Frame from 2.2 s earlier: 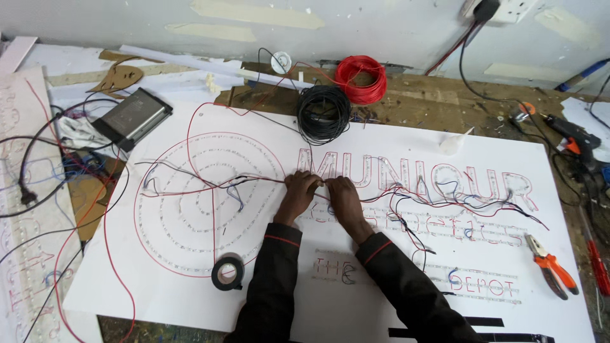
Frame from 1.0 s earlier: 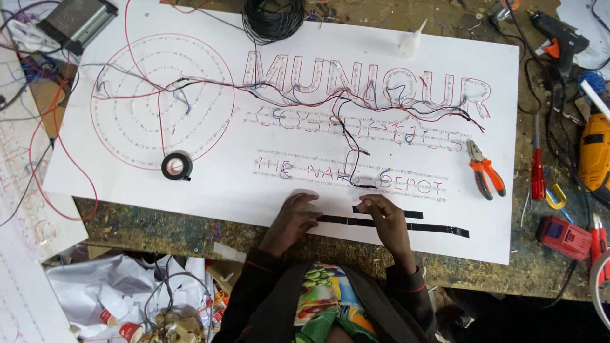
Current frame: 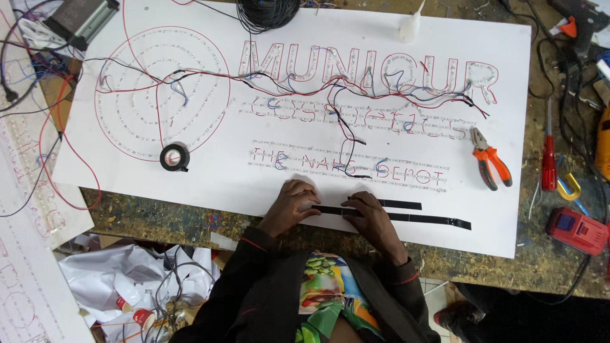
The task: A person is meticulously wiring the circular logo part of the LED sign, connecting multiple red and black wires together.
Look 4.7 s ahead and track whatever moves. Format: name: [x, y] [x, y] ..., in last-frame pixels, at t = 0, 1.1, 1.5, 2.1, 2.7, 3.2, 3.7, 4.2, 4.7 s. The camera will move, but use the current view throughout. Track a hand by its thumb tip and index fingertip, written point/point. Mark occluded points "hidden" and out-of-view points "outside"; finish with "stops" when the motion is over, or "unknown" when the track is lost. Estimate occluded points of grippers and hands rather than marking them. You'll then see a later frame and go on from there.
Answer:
short piece of black tape: [328, 210] [313, 198] [296, 179] [311, 137] [300, 95] [303, 80] [291, 80] stops
left hand: [322, 212]/[318, 204] [322, 199]/[316, 204] [298, 179]/[295, 184] [293, 125]/[297, 117] [284, 77]/[287, 77] [275, 75]/[280, 76] [278, 73]/[287, 68] [279, 74]/[285, 74] [279, 74]/[288, 73]
right hand: [342, 215]/[343, 206] [338, 194]/[333, 190] [322, 182]/[313, 183] [304, 145]/[312, 149] [290, 94]/[296, 96] [294, 81]/[295, 81] [287, 83]/[288, 80] [284, 80]/[286, 85] [285, 82]/[286, 85]

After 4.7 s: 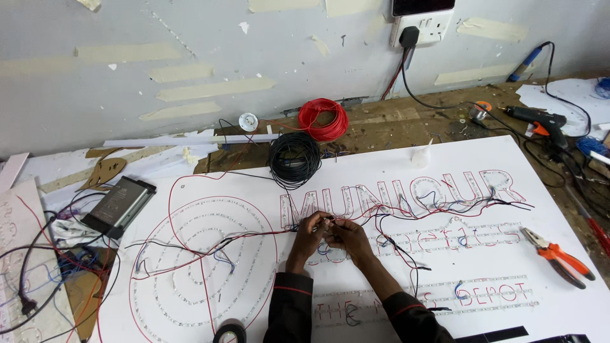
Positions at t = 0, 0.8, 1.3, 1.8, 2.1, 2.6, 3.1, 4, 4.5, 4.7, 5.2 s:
bundle of red and black wires: [330, 222] [331, 223] [328, 224] [327, 221] [328, 217] [332, 217] [341, 220] [340, 217] [342, 219] stops
short piece of black tape: [330, 220] [335, 225] [330, 226] [333, 211] [330, 204] [332, 209] [340, 222] [336, 218] [343, 218] [343, 217] [345, 223]
left hand: [327, 220]/[335, 217] [327, 217]/[332, 219] [325, 218]/[331, 224] [327, 218]/[331, 217] [328, 215]/[328, 214] [331, 224]/[335, 219] [335, 222]/[337, 225] [330, 218]/[334, 220] [336, 220]/[341, 229] [340, 221]/[340, 217] [341, 224]/[343, 226]
right hand: [329, 224]/[329, 226] [353, 293]/[354, 276] [335, 227]/[333, 225] [333, 201]/[335, 205] [332, 204]/[334, 205] [334, 208]/[335, 205] [342, 204]/[336, 194] [343, 218]/[339, 211] [345, 212]/[345, 212] [345, 210]/[344, 210] [342, 210]/[346, 201]

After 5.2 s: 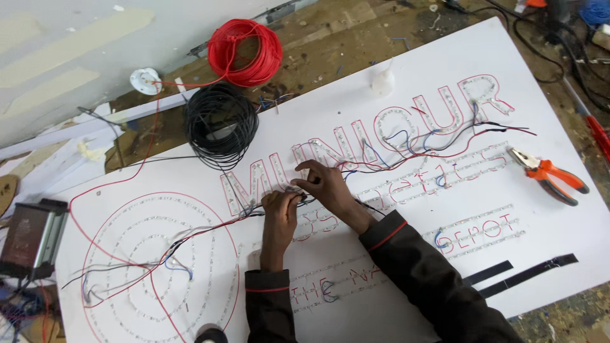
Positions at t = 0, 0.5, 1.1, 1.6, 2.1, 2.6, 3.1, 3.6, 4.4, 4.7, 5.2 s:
bundle of red and black wires: [301, 198] [289, 203] [291, 202] [291, 200] [291, 203] [291, 203] [289, 205] [289, 198] [290, 207] [291, 204] [292, 202]
short piece of black tape: [302, 196] [294, 204] [290, 198] [289, 196] [292, 203] [292, 206] [289, 203] [289, 196] [291, 207] [292, 204] hidden
left hand: [298, 198]/[302, 198] [283, 197]/[291, 206] [285, 209]/[287, 206] [289, 206]/[297, 201] [288, 201]/[294, 202] [285, 199]/[294, 202] [284, 205]/[290, 207] [289, 199]/[288, 194] [282, 204]/[284, 217] [285, 206]/[290, 213] [289, 204]/[290, 210]
right hand: [295, 183]/[298, 169] [295, 202]/[286, 200] [292, 189]/[295, 189] [295, 188]/[297, 187] [294, 195]/[286, 181] [301, 197]/[294, 190] [290, 194]/[293, 201] [294, 190]/[294, 187] [295, 207]/[288, 198] [295, 198]/[290, 192] [292, 200]/[294, 197]

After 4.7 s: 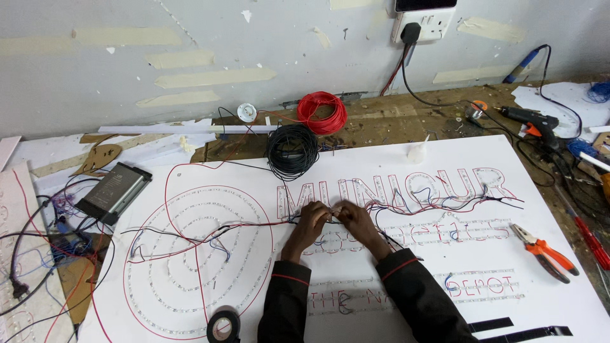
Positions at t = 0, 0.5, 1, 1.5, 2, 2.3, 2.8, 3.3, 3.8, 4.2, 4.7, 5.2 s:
left hand: [330, 212]/[330, 221] [331, 214]/[329, 220] [311, 224]/[310, 220] outside/[440, 335] [433, 335]/[438, 341] [433, 338]/[441, 339] [436, 340]/[432, 325] outside outside outside outside outside
right hand: [336, 213]/[332, 208] [332, 215]/[332, 215] [429, 265]/[421, 253] [528, 335]/[520, 329] [521, 325]/[515, 319] [493, 323]/[486, 319] [476, 326]/[470, 322] [544, 309]/[564, 305] [493, 322]/[485, 316] [496, 316]/[489, 313] stops

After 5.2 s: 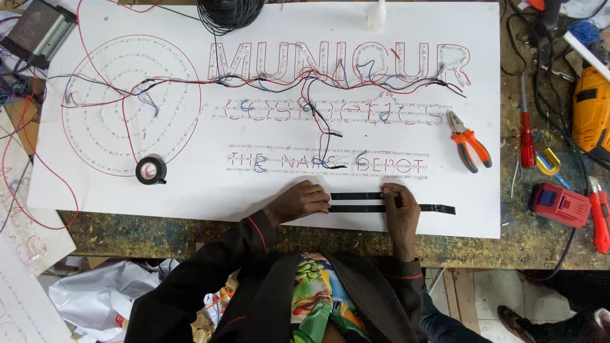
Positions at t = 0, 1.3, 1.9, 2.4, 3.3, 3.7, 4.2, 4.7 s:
short piece of black tape: [348, 209] [348, 209] [348, 209] [348, 209] [350, 183] [302, 153] [282, 107] [300, 62]
left hand: [330, 211]/[328, 207] [332, 210]/[330, 205] [331, 213]/[328, 208] [339, 204]/[335, 209] [348, 194]/[350, 185] [292, 149]/[294, 149] [262, 91]/[271, 78] [266, 83]/[266, 79]
right hand: [388, 188]/[384, 186] [389, 186]/[385, 182] [390, 185]/[385, 183] [390, 185]/[387, 180] [393, 188]/[376, 183] [296, 162]/[295, 151] [274, 105]/[274, 109] [287, 57]/[280, 61]

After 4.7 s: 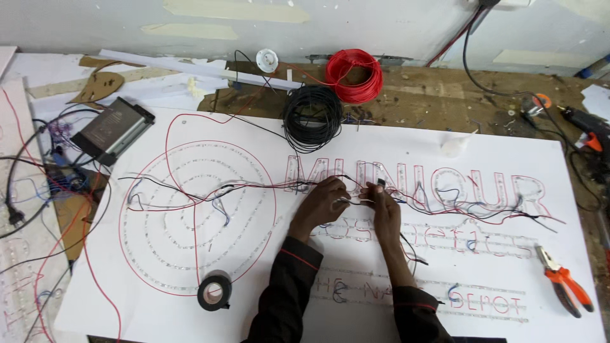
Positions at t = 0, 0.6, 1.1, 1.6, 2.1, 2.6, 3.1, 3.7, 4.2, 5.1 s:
bundle of red and black wires: [351, 195] [350, 189] [348, 186] [348, 185] [349, 186] [346, 185] [348, 185] [347, 183] [349, 184] [352, 185]
short piece of black tape: [381, 184] [362, 160] [348, 208] [352, 182] [348, 188] [345, 187] [347, 188] [340, 200] [348, 188] [355, 185]
left hand: [349, 204]/[348, 199] [349, 193]/[350, 192] [344, 188]/[353, 187] [347, 185]/[349, 180] [346, 184]/[357, 180] [342, 185]/[352, 181] [342, 185]/[349, 183] [344, 183]/[349, 186] [343, 185]/[348, 185] [353, 195]/[354, 196]
right hand: [381, 187]/[366, 185] [362, 158]/[354, 170] [344, 207]/[338, 213] [351, 183]/[346, 183] [350, 185]/[345, 193] [347, 188]/[346, 189] [348, 189]/[348, 189] [355, 205]/[353, 192] [354, 191]/[351, 186] [359, 179]/[362, 185]

